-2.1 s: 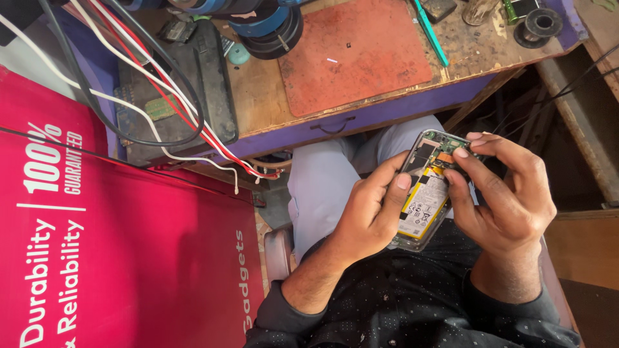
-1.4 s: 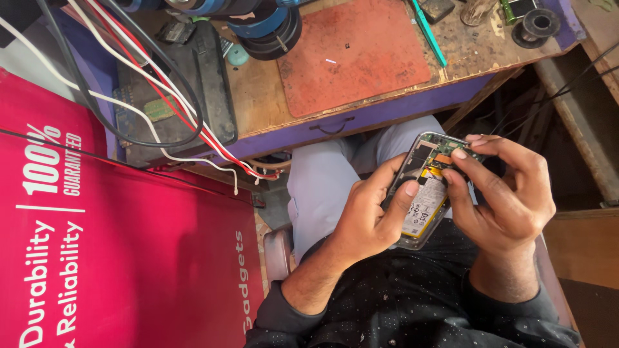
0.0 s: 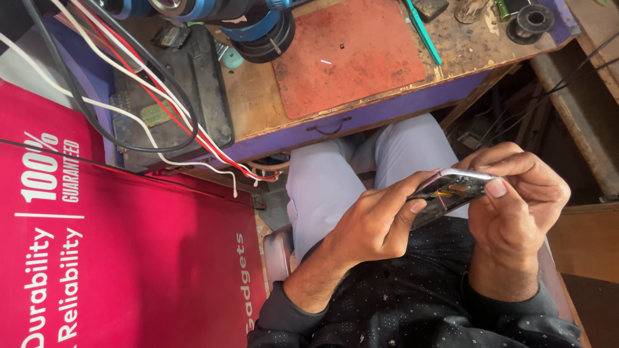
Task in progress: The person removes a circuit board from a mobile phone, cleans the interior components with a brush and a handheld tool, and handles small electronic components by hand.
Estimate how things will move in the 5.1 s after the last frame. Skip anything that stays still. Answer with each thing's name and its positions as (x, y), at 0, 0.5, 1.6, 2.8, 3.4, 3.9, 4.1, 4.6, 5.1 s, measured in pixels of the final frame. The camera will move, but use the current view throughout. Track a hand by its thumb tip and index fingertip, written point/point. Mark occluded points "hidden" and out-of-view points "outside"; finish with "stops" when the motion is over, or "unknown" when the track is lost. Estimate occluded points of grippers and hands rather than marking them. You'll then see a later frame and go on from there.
opened mobile phone: (445, 195) (432, 195) (410, 180) stops
left hand: (424, 202)/(430, 172) (414, 190)/(420, 160) (387, 163)/(405, 127) (390, 163)/(407, 128) (394, 164)/(408, 126) (395, 168)/(408, 130) (399, 171)/(408, 129) (403, 174)/(410, 130) (411, 180)/(410, 131)
right hand: (494, 180)/(482, 179) (470, 164)/(476, 145) (434, 158)/(441, 141) (433, 148)/(444, 143) (431, 149)/(437, 140) stops

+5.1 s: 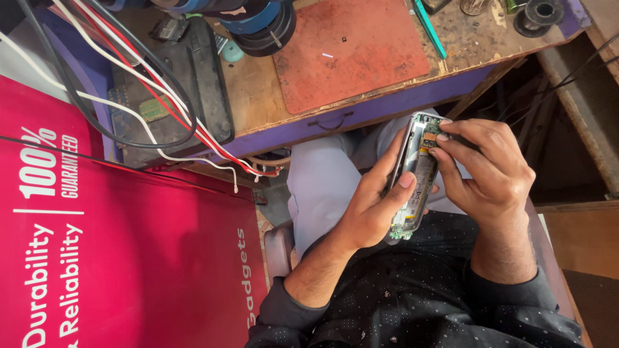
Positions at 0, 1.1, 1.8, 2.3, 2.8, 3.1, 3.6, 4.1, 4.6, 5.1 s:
opened mobile phone: (415, 174) (423, 178) (421, 177) (423, 180) (422, 179) (423, 179) (374, 132) (379, 130) stops
left hand: (412, 176)/(411, 126) (405, 175)/(414, 148) (410, 183)/(406, 137) (413, 188)/(411, 138) (413, 187)/(412, 138) (414, 184)/(413, 139) (365, 146)/(363, 122) (358, 155)/(360, 117) (364, 156)/(357, 116) (368, 159)/(360, 120)
right hand: (435, 144)/(442, 137) (444, 154)/(462, 142) (436, 160)/(452, 142) (441, 156)/(448, 145) (445, 151)/(451, 143) (448, 147)/(457, 138) (426, 171)/(435, 138) (396, 191)/(386, 177) stops

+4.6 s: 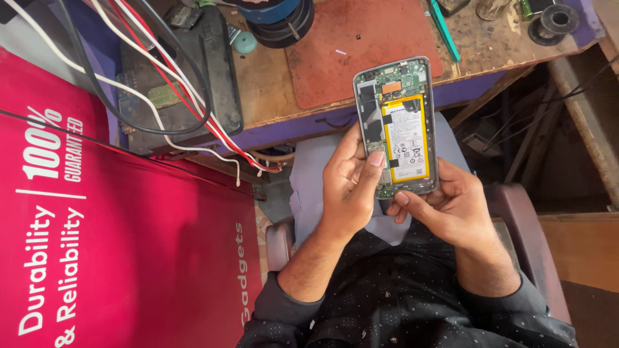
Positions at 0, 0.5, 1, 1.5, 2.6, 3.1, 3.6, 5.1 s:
opened mobile phone: (397, 128) (397, 128) (398, 129) (398, 136) (385, 167) (387, 175) (385, 177) (384, 179)
left hand: (380, 155)/(374, 114) (383, 159)/(376, 119) (387, 160)/(379, 121) (384, 161)/(381, 125) (364, 154)/(377, 139) (360, 153)/(374, 134) (360, 153)/(372, 134) (374, 156)/(376, 134)
right hand: (401, 195)/(399, 174) (402, 194)/(397, 176) (414, 189)/(401, 173) (415, 191)/(401, 176) (406, 208)/(394, 189) (405, 206)/(396, 192) (403, 210)/(396, 193) (400, 212)/(393, 197)

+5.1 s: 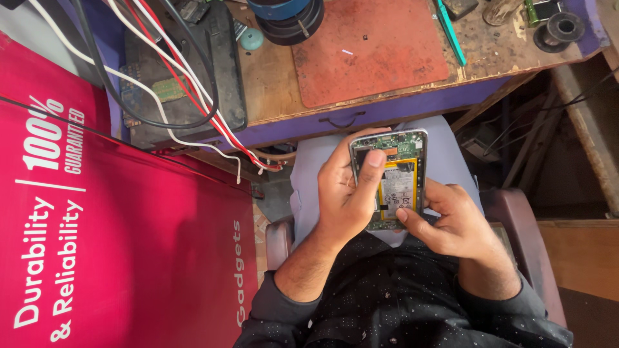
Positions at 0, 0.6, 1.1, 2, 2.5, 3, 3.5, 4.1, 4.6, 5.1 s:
left hand: (381, 157)/(383, 134) (382, 162)/(380, 127) (381, 162)/(379, 128) (381, 160)/(378, 125) (381, 163)/(378, 127) (380, 162)/(381, 127) (380, 163)/(382, 127) (376, 163)/(382, 134) (377, 163)/(383, 136) (389, 171)/(396, 149)
right hand: (403, 213)/(397, 198) (405, 211)/(400, 199) (403, 212)/(399, 198) (401, 212)/(398, 198) (403, 211)/(398, 197) (403, 211)/(399, 197) (404, 211)/(397, 196) (403, 212)/(398, 195) (402, 213)/(397, 196) (420, 197)/(424, 162)

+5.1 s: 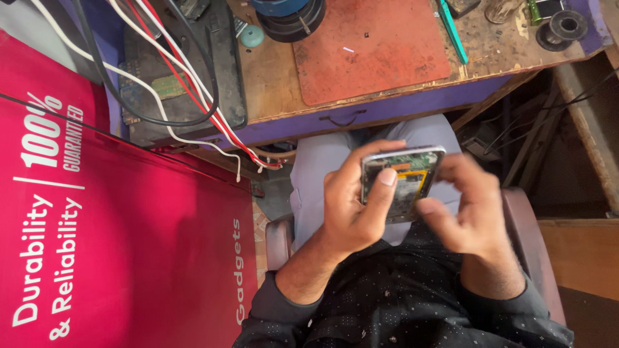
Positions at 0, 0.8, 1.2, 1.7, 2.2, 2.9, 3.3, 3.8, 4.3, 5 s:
opened mobile phone: (400, 182) (460, 203) (460, 203) (457, 201) (455, 198) (451, 195) (451, 193) (449, 192) (424, 221) (424, 218)
left hand: (390, 171)/(397, 148) (434, 211)/(445, 185) (437, 211)/(446, 185) (434, 211)/(445, 185) (436, 209)/(439, 184) (433, 208)/(439, 177) (434, 209)/(440, 176) (433, 206)/(438, 174) (411, 191)/(420, 158) (412, 193)/(421, 174)
right hand: (422, 197)/(425, 161) (454, 209)/(456, 193) (452, 205)/(457, 192) (446, 201)/(454, 188) (445, 198)/(453, 184) (440, 195)/(446, 182) (440, 197)/(446, 182) (436, 193)/(448, 182) (454, 204)/(445, 168) (443, 200)/(445, 172)

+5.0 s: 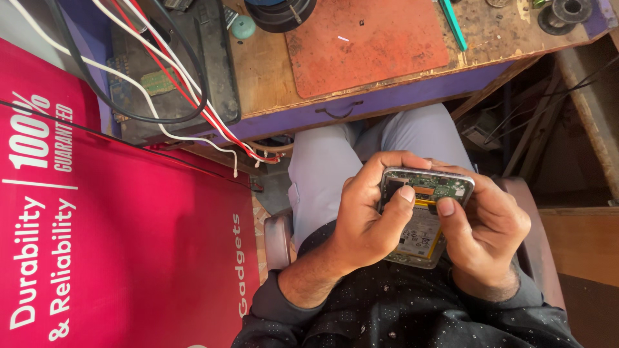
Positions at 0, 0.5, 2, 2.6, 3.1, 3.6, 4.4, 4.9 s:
opened mobile phone: (423, 215) (430, 211) (436, 209) (440, 214) (395, 190) (398, 193) (381, 169) (384, 172)
left hand: (411, 189)/(419, 169) (414, 198)/(425, 172) (424, 211)/(432, 185) (422, 216)/(432, 195) (373, 165)/(369, 128) (388, 179)/(382, 146) (378, 151)/(369, 123) (386, 153)/(374, 125)
right hand: (442, 195)/(444, 167) (451, 196)/(451, 172) (455, 202)/(449, 183) (454, 211)/(449, 182) (423, 204)/(416, 172) (422, 201)/(422, 170) (396, 197)/(386, 185) (397, 200)/(387, 187)

